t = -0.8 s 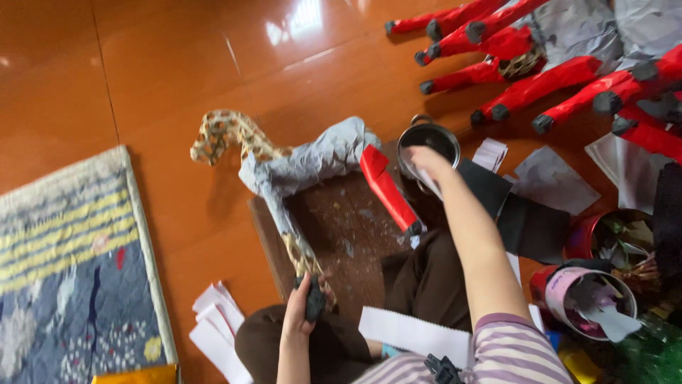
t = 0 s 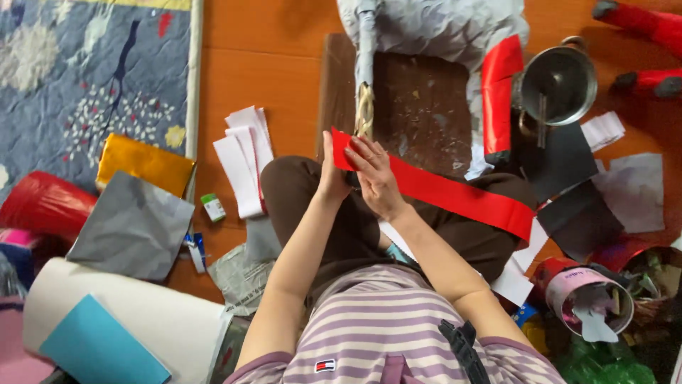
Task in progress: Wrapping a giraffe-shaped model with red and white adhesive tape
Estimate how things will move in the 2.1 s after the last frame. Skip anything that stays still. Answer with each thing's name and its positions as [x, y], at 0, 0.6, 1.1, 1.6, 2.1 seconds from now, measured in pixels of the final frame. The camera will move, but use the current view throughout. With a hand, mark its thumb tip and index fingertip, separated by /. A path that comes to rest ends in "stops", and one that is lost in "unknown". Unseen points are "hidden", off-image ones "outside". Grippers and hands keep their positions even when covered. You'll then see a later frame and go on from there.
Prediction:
long red tape strip: [437, 190] [434, 186] [441, 177] [450, 173] [454, 207]
left hand: [329, 132]/[353, 126] [335, 156]/[336, 162] [344, 162]/[338, 161] [374, 161]/[357, 141] [379, 168]/[360, 143]
right hand: [357, 166]/[345, 149] [376, 185]/[366, 208] [376, 167]/[385, 162] [372, 168]/[377, 166] [350, 150]/[353, 151]

